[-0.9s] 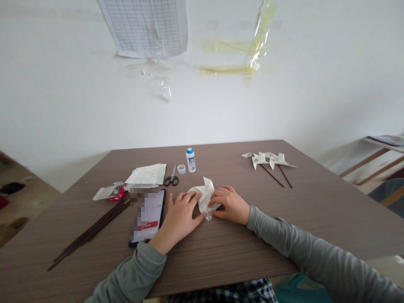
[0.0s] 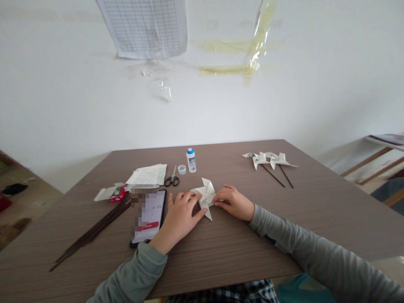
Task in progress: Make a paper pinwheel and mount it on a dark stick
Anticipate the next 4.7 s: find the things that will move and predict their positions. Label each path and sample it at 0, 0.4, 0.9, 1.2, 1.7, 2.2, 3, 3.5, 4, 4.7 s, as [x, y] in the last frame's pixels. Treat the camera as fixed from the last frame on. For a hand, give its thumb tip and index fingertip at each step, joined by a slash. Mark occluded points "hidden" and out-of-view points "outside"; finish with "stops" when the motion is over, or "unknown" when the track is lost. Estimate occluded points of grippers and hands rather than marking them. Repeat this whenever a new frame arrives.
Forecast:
right hand: [214, 202]/[210, 205] [215, 197]/[211, 195] [214, 195]/[210, 199] stops

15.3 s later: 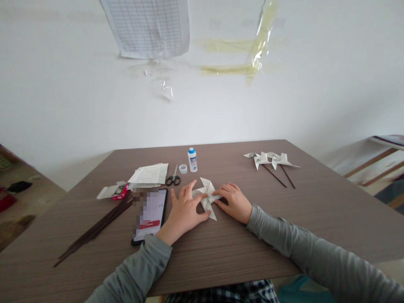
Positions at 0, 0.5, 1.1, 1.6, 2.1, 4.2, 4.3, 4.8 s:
left hand: [207, 213]/[208, 198] [207, 213]/[209, 199] [205, 210]/[207, 195] [195, 202]/[198, 193] [163, 189]/[165, 188] unknown

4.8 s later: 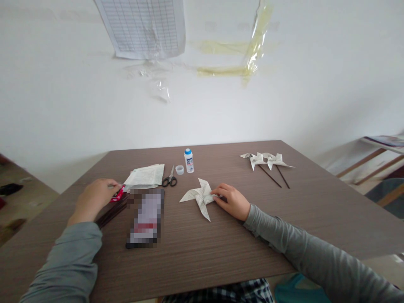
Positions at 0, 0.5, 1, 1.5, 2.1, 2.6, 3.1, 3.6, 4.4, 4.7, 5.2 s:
small metal thumbtack: hidden hidden [147, 180] [199, 190] [206, 194] [205, 193] hidden hidden hidden hidden hidden
left hand: [118, 186]/[118, 190] [122, 186]/[116, 192] [145, 177]/[143, 184] [197, 189]/[199, 192] [203, 195]/[205, 196] [201, 192]/[203, 195] [195, 188]/[194, 192] [196, 192]/[197, 193] [201, 187]/[200, 187] [202, 194]/[202, 190] [202, 193]/[204, 193]

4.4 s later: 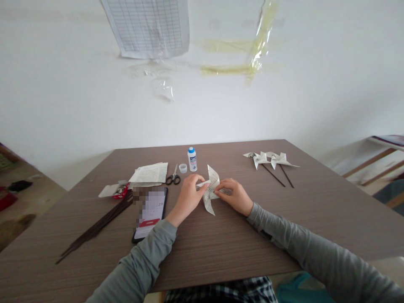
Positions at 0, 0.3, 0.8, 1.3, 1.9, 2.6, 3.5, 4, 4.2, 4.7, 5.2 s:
white paper pinwheel: [210, 189] [211, 189] [211, 190] [211, 191] [212, 190] [213, 194] [213, 194] [213, 195] [213, 194] stops
left hand: [205, 185]/[205, 184] [206, 192]/[206, 188] [206, 191]/[208, 191] [207, 191]/[210, 194] [210, 196]/[212, 192] [210, 196]/[212, 192] [210, 196]/[211, 194] [210, 196]/[211, 196] unknown
right hand: [213, 192]/[213, 194] [214, 194]/[215, 194] [213, 195]/[212, 196] [213, 195]/[212, 195] [215, 193]/[212, 194] [215, 195]/[212, 182] [213, 196]/[212, 196] [213, 196]/[213, 197] [213, 195]/[213, 196] [214, 195]/[213, 194] [217, 194]/[219, 195]

